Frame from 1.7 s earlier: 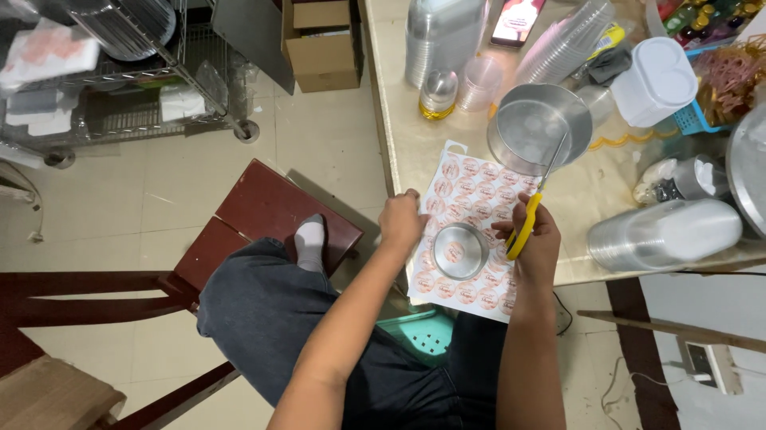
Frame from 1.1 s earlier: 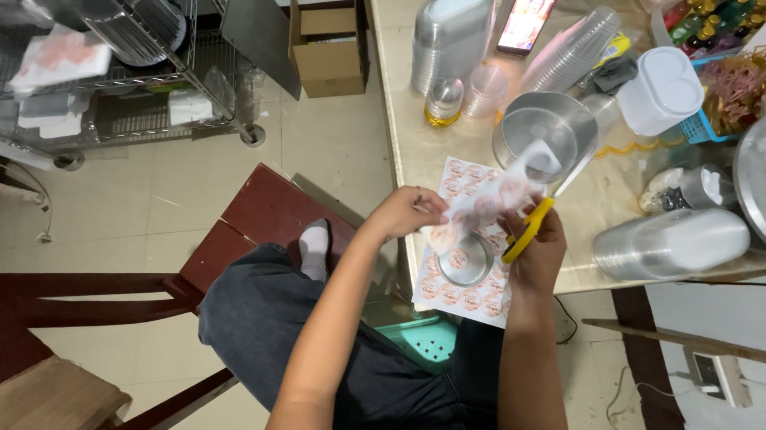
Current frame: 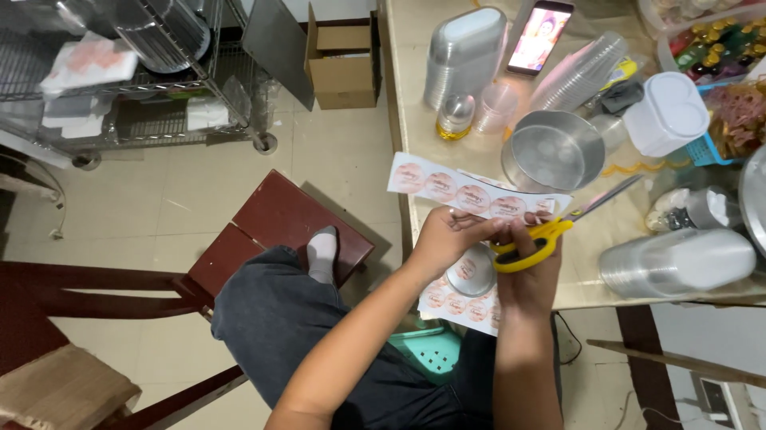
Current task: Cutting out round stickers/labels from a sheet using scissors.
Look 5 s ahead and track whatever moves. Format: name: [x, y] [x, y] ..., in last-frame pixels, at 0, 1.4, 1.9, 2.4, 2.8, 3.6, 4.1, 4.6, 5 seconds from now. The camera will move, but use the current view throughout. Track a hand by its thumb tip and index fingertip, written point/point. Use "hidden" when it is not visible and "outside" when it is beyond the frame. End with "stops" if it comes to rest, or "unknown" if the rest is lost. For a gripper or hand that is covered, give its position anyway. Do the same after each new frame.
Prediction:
yellow-handled scissors: [560, 225] [587, 230] [560, 217] [473, 237] [463, 238] [459, 236] stops
strip of round stickers: [476, 197] [503, 213] [465, 240] [420, 180] [421, 193] [426, 226] stops
left hand: [494, 226]/[497, 218] [487, 253]/[491, 216] [453, 242]/[460, 231] [412, 192]/[413, 162] [420, 195]/[408, 170] [437, 202]/[441, 197] stops
right hand: [518, 226]/[538, 216] [545, 229]/[572, 206] [516, 233]/[538, 206] [479, 274]/[452, 233] [465, 280]/[440, 228] [458, 281]/[439, 235] [447, 276]/[438, 247] stops

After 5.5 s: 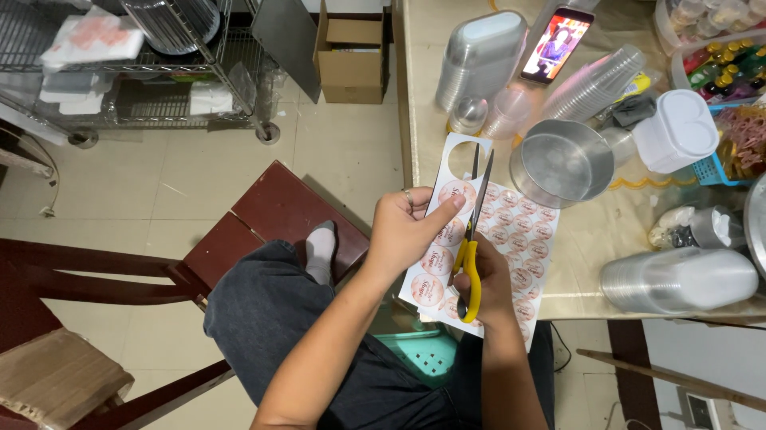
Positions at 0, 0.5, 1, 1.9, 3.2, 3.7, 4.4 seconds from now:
yellow-handled scissors: [470, 236] [477, 237] [479, 238] [477, 240] [472, 246] [470, 245] [454, 239]
strip of round stickers: [446, 225] [453, 228] [457, 228] [450, 230] [436, 237] [432, 237] [417, 213]
left hand: [458, 201]/[461, 204] [464, 205]/[467, 211] [466, 206]/[467, 217] [462, 209]/[461, 215] [454, 218]/[451, 224] [451, 219]/[449, 225] [421, 218]/[419, 209]
right hand: [461, 281]/[453, 245] [467, 281]/[457, 246] [458, 258]/[459, 240] [467, 287]/[455, 250] [465, 290]/[456, 258] [464, 289]/[453, 254] [443, 276]/[436, 236]

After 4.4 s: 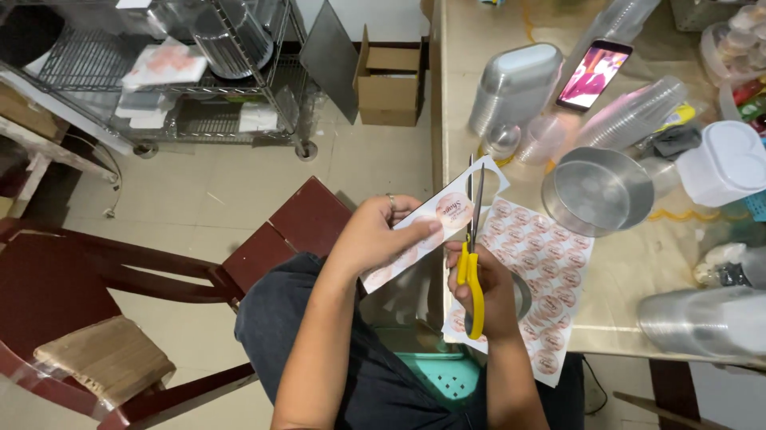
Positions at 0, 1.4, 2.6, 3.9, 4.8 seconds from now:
left hand: [437, 229]/[436, 220] [441, 194]/[436, 220] [449, 207]/[440, 216] [440, 200]/[426, 222] [442, 203]/[422, 228]
right hand: [457, 286]/[451, 248] [449, 292]/[444, 248] [449, 293]/[445, 252] [440, 294]/[444, 254] [456, 303]/[446, 256]

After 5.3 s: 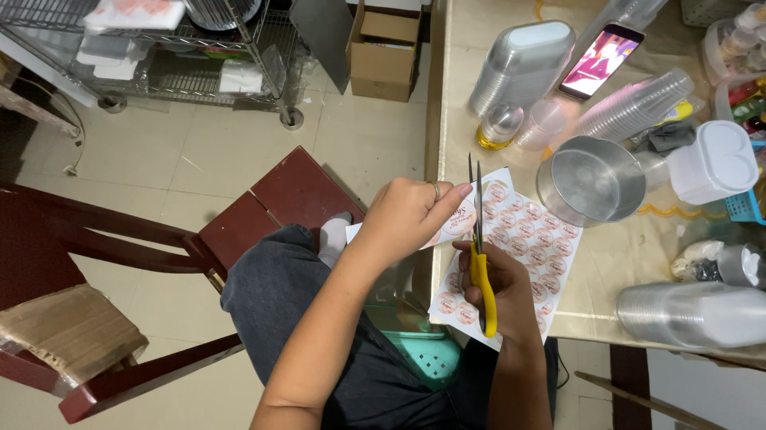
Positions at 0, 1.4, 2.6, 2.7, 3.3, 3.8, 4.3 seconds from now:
right hand: [456, 288]/[458, 246] [486, 301]/[458, 251] stops

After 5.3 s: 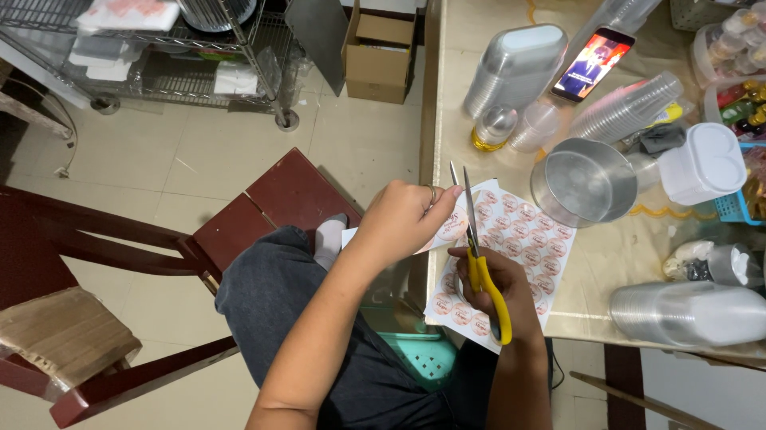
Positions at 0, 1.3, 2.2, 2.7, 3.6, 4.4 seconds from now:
yellow-handled scissors: [476, 254] [474, 253] [494, 248] [504, 235] [593, 257] [590, 263]
strip of round stickers: [429, 226] [426, 227] [431, 228] [440, 236] [422, 221] [498, 202]
left hand: [458, 193]/[430, 220] [457, 192]/[429, 219] [458, 194]/[432, 220] [489, 238]/[462, 231] [456, 217]/[456, 207] [494, 245]/[475, 230]
right hand: [485, 301]/[456, 253] [480, 302]/[456, 252] [488, 292]/[470, 242] [480, 252]/[478, 233] [561, 252]/[574, 250] [540, 246]/[568, 254]

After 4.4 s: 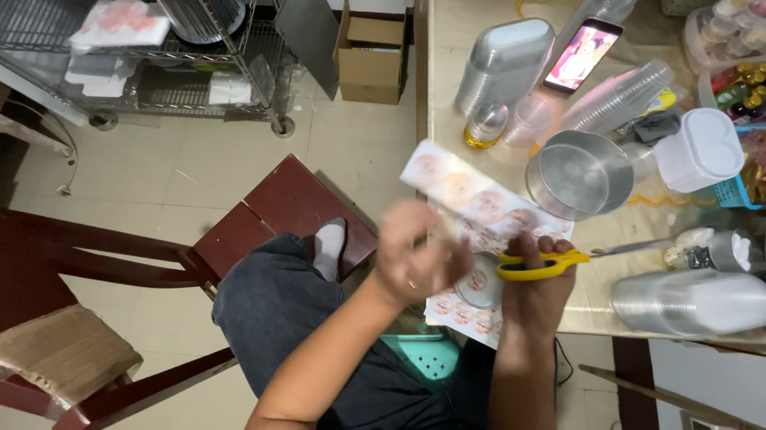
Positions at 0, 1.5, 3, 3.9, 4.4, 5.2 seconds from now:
yellow-handled scissors: [577, 257] [457, 250] [483, 238] [487, 239] [490, 240] [496, 243]
strip of round stickers: [485, 201] [400, 161] [433, 185] [437, 188] [440, 188] [443, 190]
left hand: [475, 243]/[455, 228] [430, 180]/[433, 170] [466, 207]/[468, 202] [472, 211]/[474, 202] [471, 212]/[474, 202] [476, 216]/[479, 207]
right hand: [527, 242]/[556, 249] [434, 286]/[440, 236] [479, 282]/[458, 252] [477, 275]/[465, 253] [481, 281]/[467, 255] [504, 293]/[466, 254]

